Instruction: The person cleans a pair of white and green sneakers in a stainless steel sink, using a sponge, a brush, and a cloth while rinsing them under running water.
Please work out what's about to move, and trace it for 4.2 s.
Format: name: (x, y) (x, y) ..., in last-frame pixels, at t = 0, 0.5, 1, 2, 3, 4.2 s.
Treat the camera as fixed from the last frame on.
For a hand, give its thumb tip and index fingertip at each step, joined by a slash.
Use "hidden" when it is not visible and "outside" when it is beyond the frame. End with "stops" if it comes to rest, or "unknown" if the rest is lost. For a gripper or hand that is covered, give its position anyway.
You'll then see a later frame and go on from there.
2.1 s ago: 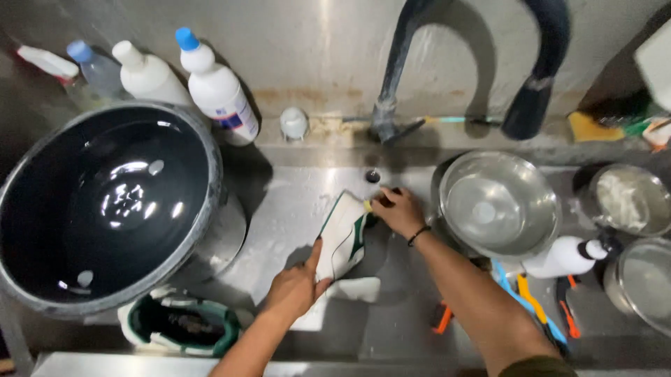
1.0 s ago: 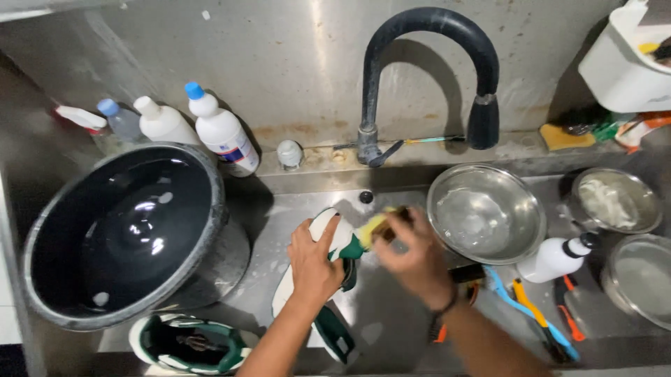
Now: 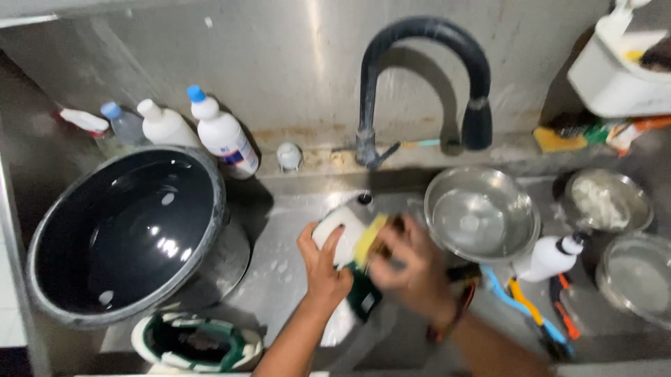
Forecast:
white and green sneaker: (342, 262) (330, 261) (351, 273) (353, 327) (323, 295) (327, 295)
wooden brush with yellow bristles: (377, 241) (443, 214) (390, 218) (373, 282) (404, 229) (359, 242)
left hand: (339, 262)/(342, 231) (311, 256)/(312, 251) (340, 281)/(345, 253) (356, 328)/(321, 282) (318, 318)/(305, 281) (311, 329)/(301, 302)
right hand: (377, 254)/(379, 230) (438, 216)/(450, 200) (391, 226)/(394, 202) (379, 306)/(375, 271) (404, 233)/(404, 225) (356, 251)/(355, 245)

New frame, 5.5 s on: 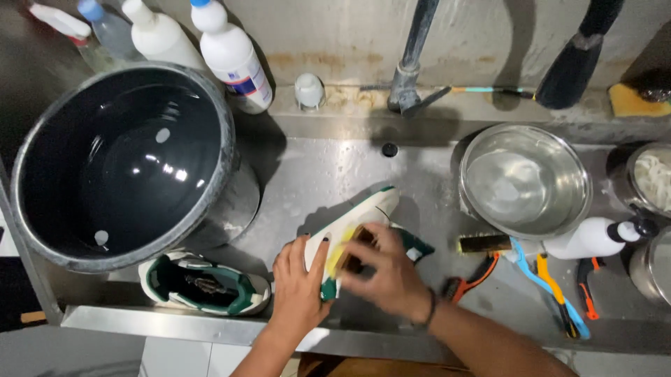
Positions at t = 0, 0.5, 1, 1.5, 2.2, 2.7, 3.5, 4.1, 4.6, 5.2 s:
white and green sneaker: (344, 236) (346, 236) (341, 239) (349, 225) (356, 240) (358, 232) (357, 226) (356, 227) (360, 227) (368, 235)
wooden brush with yellow bristles: (351, 251) (406, 208) (503, 185) (400, 176) (378, 190) (508, 172) (413, 168) (407, 177) (384, 244) (411, 169)
left hand: (330, 297)/(326, 242) (331, 292)/(327, 240) (296, 300)/(316, 250) (328, 269)/(333, 216) (343, 279)/(347, 223) (342, 274)/(344, 220) (332, 271)/(339, 218) (334, 276)/(342, 221) (341, 281)/(344, 224) (371, 281)/(355, 215)
right hand: (341, 275)/(346, 248) (392, 224)/(401, 201) (486, 188)/(501, 179) (385, 187)/(399, 170) (364, 198)/(364, 184) (496, 176)/(515, 164) (398, 177)/(409, 158) (392, 187)/(398, 172) (369, 258)/(370, 239) (395, 187)/(412, 155)

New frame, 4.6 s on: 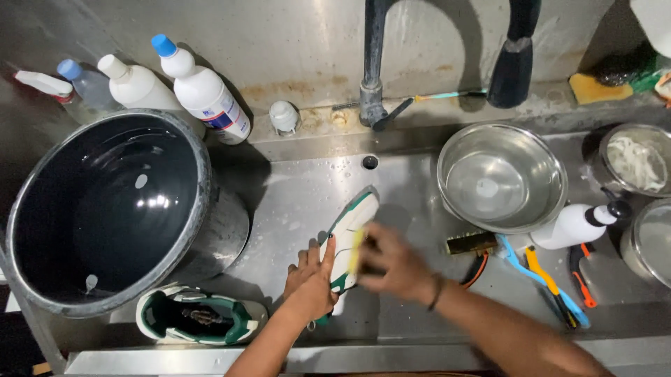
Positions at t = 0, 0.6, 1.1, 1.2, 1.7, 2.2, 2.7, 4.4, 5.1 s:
wooden brush with yellow bristles: (363, 254) (382, 179) (367, 254) (381, 202) (456, 249) (492, 276) (514, 274) stops
left hand: (335, 296)/(331, 239) (362, 293)/(340, 230) (348, 292)/(340, 230) (354, 293)/(340, 230) (190, 295)/(190, 274) (283, 323)/(287, 318) (366, 337)/(367, 332) (405, 311)/(415, 314) outside
right hand: (353, 270)/(351, 251) (373, 198)/(383, 166) (376, 286)/(364, 257) (372, 222)/(380, 204) (460, 269)/(453, 229) (489, 300)/(491, 259) (482, 326)/(473, 307) outside outside

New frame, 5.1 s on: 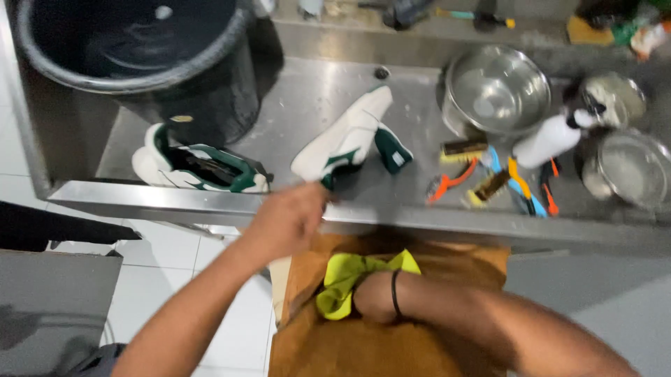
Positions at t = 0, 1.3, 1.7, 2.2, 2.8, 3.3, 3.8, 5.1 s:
white and green sneaker: (346, 141) (346, 141) (346, 141) (346, 141) (346, 141) (363, 146) (361, 143) (382, 75)
neon yellow cloth: (354, 278) (318, 218) (425, 260) (370, 253) (368, 233) stops
left hand: (319, 217)/(316, 227) (395, 227)/(387, 233) (454, 291)/(441, 288) (377, 285)/(361, 276) (355, 141)/(371, 126) (379, 114)/(372, 107) (377, 110)/(367, 104) (380, 34)/(347, 9)
right hand: (378, 325)/(370, 326) (531, 267)/(513, 245) (568, 281)/(550, 265) (449, 156)/(437, 148) (453, 199)/(448, 187) (443, 222)/(442, 197) (440, 224)/(439, 199) (469, 80)/(466, 88)

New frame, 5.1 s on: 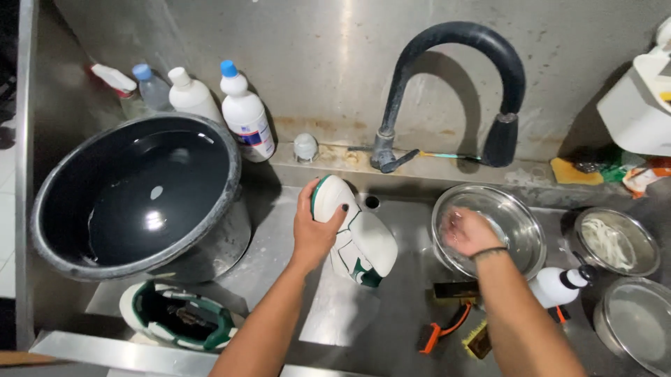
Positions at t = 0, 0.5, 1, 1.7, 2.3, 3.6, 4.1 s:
white and green sneaker: (351, 232) (367, 225) (379, 234) (351, 221) (318, 223) (359, 272) (365, 231)
left hand: (344, 206)/(316, 179) (370, 195)/(352, 158) (401, 228)/(387, 175) (378, 262)/(405, 204) (322, 229)/(265, 189) (337, 235)/(349, 252) (367, 220)/(355, 190)
right hand: (451, 209)/(448, 216) (469, 225)/(470, 231) (394, 251)/(391, 202) (371, 246)/(369, 231) (405, 177)/(395, 151) (381, 276)/(369, 274) (400, 237)/(399, 242)

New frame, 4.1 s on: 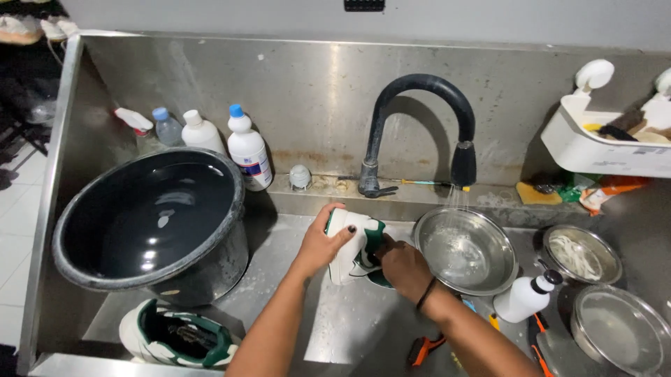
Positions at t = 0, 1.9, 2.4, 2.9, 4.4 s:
white and green sneaker: (354, 246) hidden hidden (329, 283) (350, 288)
white pump bottle with black top: (523, 298) (523, 298) (523, 298) (523, 298) (414, 339)
right hand: (385, 250)/(385, 255) (469, 203)/(472, 207) (466, 193)/(466, 203) (522, 229)/(521, 218) (377, 308)/(366, 281)

